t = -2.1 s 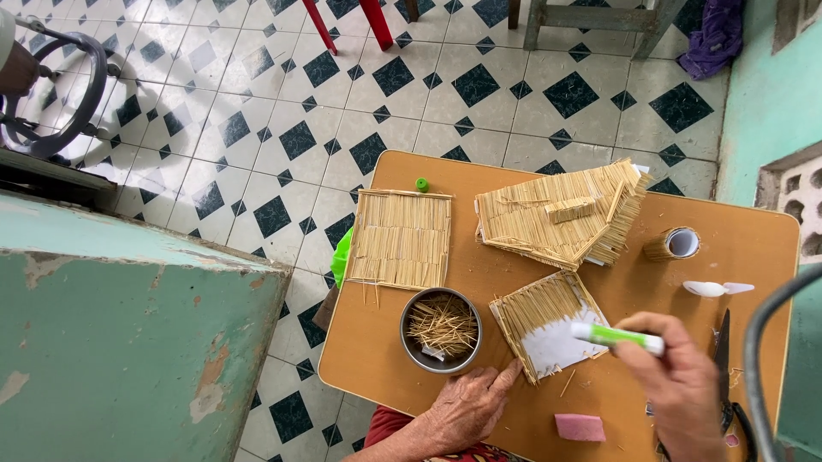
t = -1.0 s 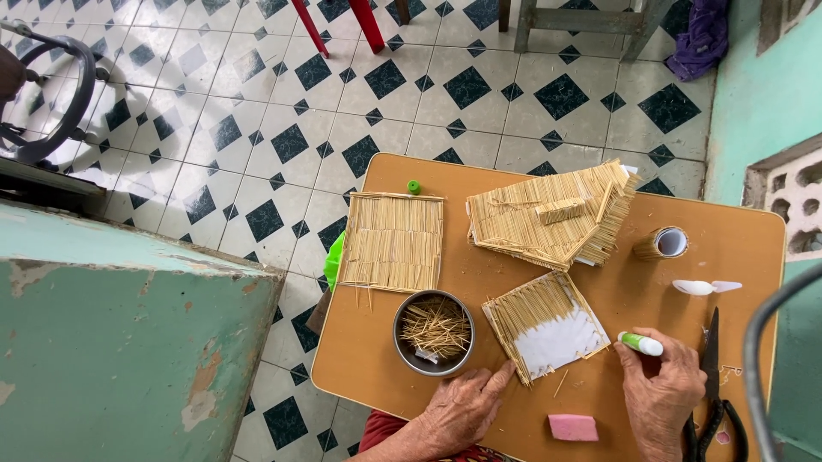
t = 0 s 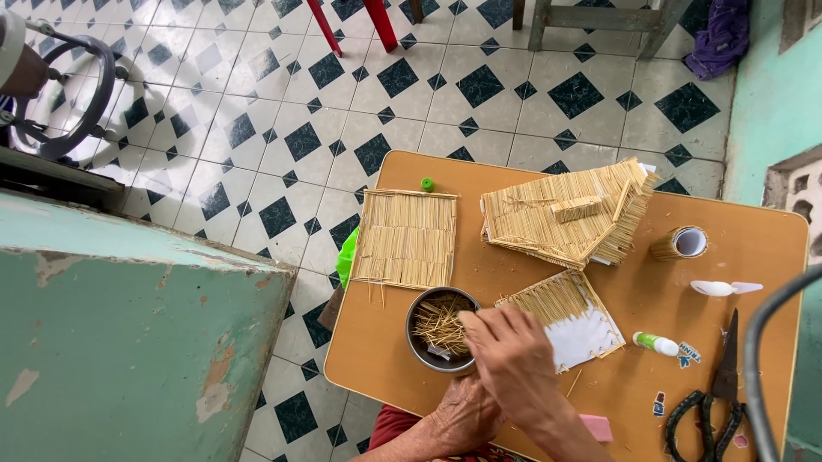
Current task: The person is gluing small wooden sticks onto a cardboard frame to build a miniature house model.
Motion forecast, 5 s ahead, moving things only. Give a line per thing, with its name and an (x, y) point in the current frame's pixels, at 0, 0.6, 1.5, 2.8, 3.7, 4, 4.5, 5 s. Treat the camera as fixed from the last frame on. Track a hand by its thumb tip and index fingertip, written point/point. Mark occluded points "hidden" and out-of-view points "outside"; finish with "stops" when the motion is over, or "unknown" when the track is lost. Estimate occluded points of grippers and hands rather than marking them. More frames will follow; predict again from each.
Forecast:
thin wooden stick: hidden (473, 322) hidden (558, 399) (560, 392) (561, 391) (561, 387) (556, 385)
left hand: (504, 391)/(511, 373) (508, 393)/(510, 381) (528, 404)/(531, 402) (519, 385)/(527, 369) stops
right hand: (466, 342)/(465, 315) (487, 329)/(490, 320) (537, 429)/(550, 419) (566, 421)/(567, 421) (571, 404)/(568, 412) (575, 401)/(570, 410) (576, 398)/(571, 404) (560, 386)/(562, 394)

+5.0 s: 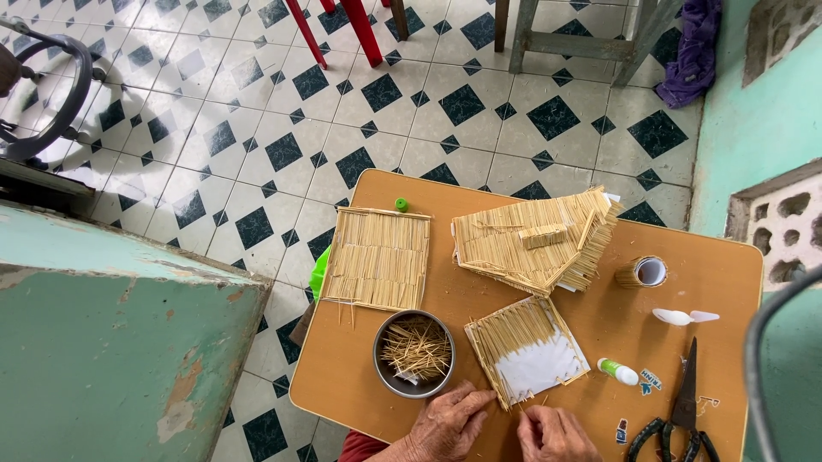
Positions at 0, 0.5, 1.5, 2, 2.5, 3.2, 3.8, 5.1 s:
right hand: (527, 412)/(528, 420) (524, 404)/(525, 415) (522, 403)/(528, 413) (520, 402)/(526, 408) (527, 411)/(525, 406) (539, 425)/(538, 412) (504, 371)/(517, 363) (504, 370)/(516, 363)

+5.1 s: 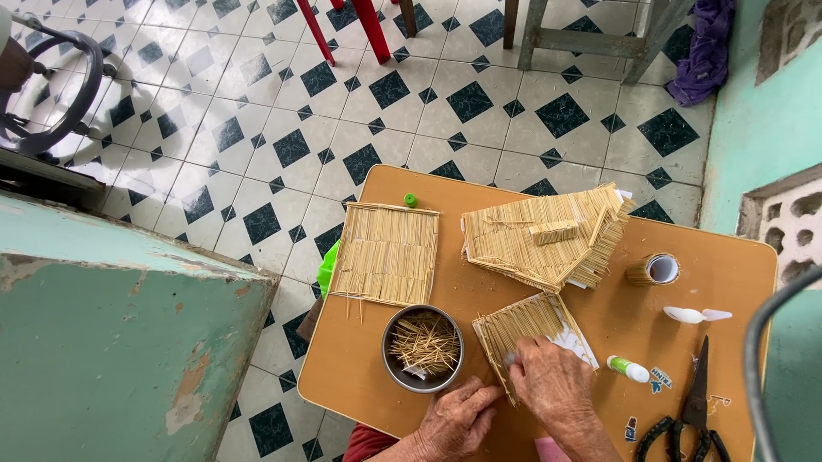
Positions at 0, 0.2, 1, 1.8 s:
right hand: (512, 365)/(524, 359) (511, 366)/(523, 358) (515, 366)/(524, 363) (500, 364)/(497, 352)

